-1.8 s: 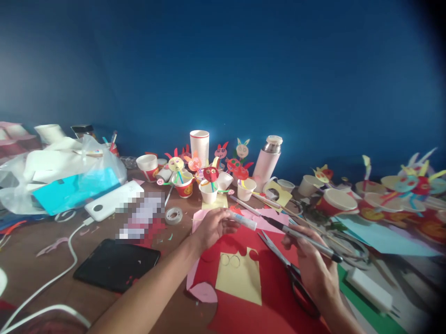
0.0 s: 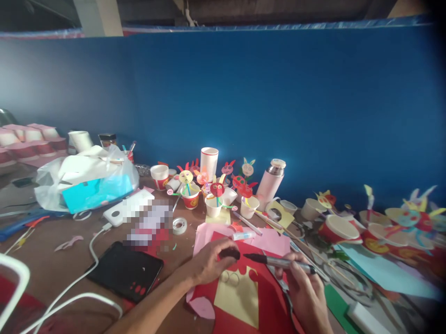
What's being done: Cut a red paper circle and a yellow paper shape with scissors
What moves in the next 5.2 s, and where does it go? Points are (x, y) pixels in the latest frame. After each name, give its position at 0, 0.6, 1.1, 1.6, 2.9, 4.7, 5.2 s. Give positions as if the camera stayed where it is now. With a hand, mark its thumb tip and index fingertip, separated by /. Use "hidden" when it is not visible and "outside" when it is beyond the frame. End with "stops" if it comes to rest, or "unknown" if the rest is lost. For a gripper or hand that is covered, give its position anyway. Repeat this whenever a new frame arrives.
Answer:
black-handled scissors: (284, 289) (284, 289) (284, 289) (284, 289) (297, 278) (222, 251) (258, 216)
yellow paper with traced circles: (238, 295) (238, 295) (238, 295) (238, 295) (239, 301) hidden (224, 216)
black and silver marker: (281, 263) (265, 271) (255, 270) (285, 248) (265, 245) stops
black marker cap: (230, 252) (231, 262) (230, 266) (276, 232) (254, 231) stops
left hand: (236, 262)/(241, 258) (240, 273)/(242, 269) (239, 274)/(243, 273) (225, 256)/(225, 267) (232, 280)/(234, 285) unknown
right hand: (291, 262)/(285, 263) (272, 273)/(267, 271) (261, 270)/(253, 269) (285, 260)/(283, 248) (296, 270)/(292, 271) (239, 281)/(219, 260) (256, 230)/(248, 217)

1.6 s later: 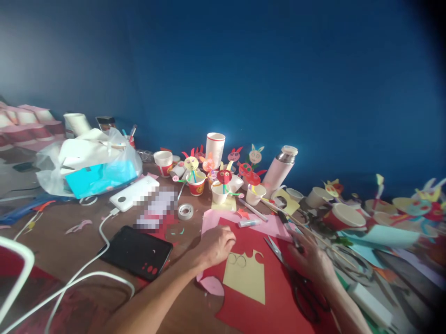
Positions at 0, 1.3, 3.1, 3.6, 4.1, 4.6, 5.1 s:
black-handled scissors: (291, 274) (307, 262) (233, 236) (270, 202) (270, 206) stops
yellow paper with traced circles: (245, 276) (247, 279) hidden (234, 202) (244, 211) (240, 218) (236, 208)
black and silver marker: (291, 233) (271, 230) stops
black marker cap: (282, 218) (262, 217) stops
left hand: (233, 240)/(232, 250) (240, 261)/(242, 265) unknown
right hand: (290, 243)/(288, 233) (305, 253)/(300, 254) (252, 264)/(229, 244) (268, 216)/(258, 203) (255, 219)/(257, 206) stops

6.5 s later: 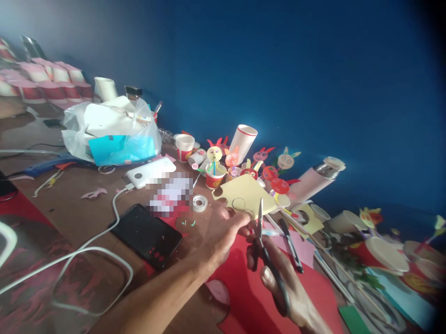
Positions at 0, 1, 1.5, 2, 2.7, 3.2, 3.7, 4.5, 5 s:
yellow paper with traced circles: (244, 197) (254, 200) (254, 201) (254, 201) (255, 201) (256, 201) (256, 202) (259, 204) (260, 205)
left hand: (253, 214)/(252, 218) (256, 216)/(253, 223) (256, 217)/(253, 224) (255, 217)/(252, 224) (256, 217)/(252, 227) (261, 223)/(259, 226) (259, 222)/(259, 228) (256, 224)/(255, 230) (255, 226)/(254, 231)
right hand: (264, 271)/(249, 244) (264, 270)/(253, 239) (264, 268)/(252, 240) (265, 269)/(253, 245) (266, 270)/(255, 247) (267, 269)/(255, 244) (266, 272)/(255, 248) (267, 275)/(255, 248) (267, 275)/(256, 252)

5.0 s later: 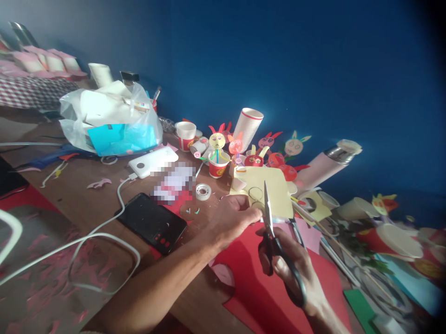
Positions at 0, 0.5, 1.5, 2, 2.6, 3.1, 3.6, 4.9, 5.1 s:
yellow paper with traced circles: (266, 191) (268, 192) (269, 195) (273, 195) (276, 197) (272, 198) (273, 199) (272, 204) (274, 203)

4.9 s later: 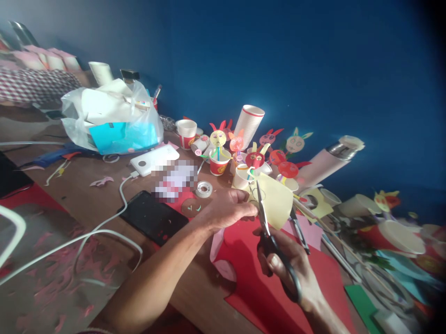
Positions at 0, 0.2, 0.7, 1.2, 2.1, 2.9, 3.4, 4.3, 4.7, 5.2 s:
black-handled scissors: (266, 232) (267, 232) (265, 232) (263, 232) (264, 233) (265, 232) (264, 234) (260, 234) (257, 235) (262, 238)
yellow paper with traced circles: (273, 199) (275, 198) (272, 201) (271, 201) (278, 202) (284, 204) (282, 206) (274, 210) (269, 210) (276, 210)
left hand: (258, 211)/(255, 213) (260, 208)/(255, 213) (254, 211)/(247, 213) (250, 212)/(248, 216) (251, 211)/(249, 213) (257, 210)/(254, 214) (255, 211)/(252, 214) (248, 213)/(246, 215) (246, 215)/(244, 217) (253, 211)/(250, 215)
right hand: (267, 257)/(257, 235) (268, 254)/(258, 235) (265, 252)/(256, 233) (265, 255)/(253, 235) (264, 257)/(254, 238) (268, 257)/(254, 237) (264, 256)/(254, 237) (260, 248)/(248, 232) stops

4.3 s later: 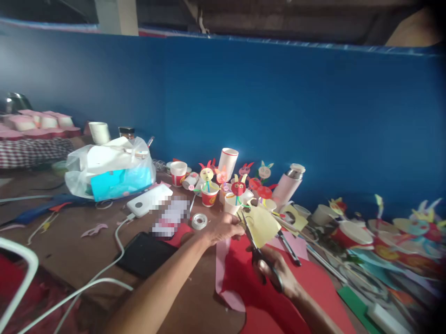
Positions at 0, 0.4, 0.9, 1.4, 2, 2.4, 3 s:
yellow paper with traced circles: (261, 225) (258, 228) (263, 226) (264, 217) (268, 222) stops
left hand: (243, 233)/(241, 236) (242, 236)/(240, 239) (246, 231)/(244, 236) (249, 222)/(246, 229) (230, 224)/(226, 228) (261, 312)/(255, 313) (235, 313)/(230, 307)

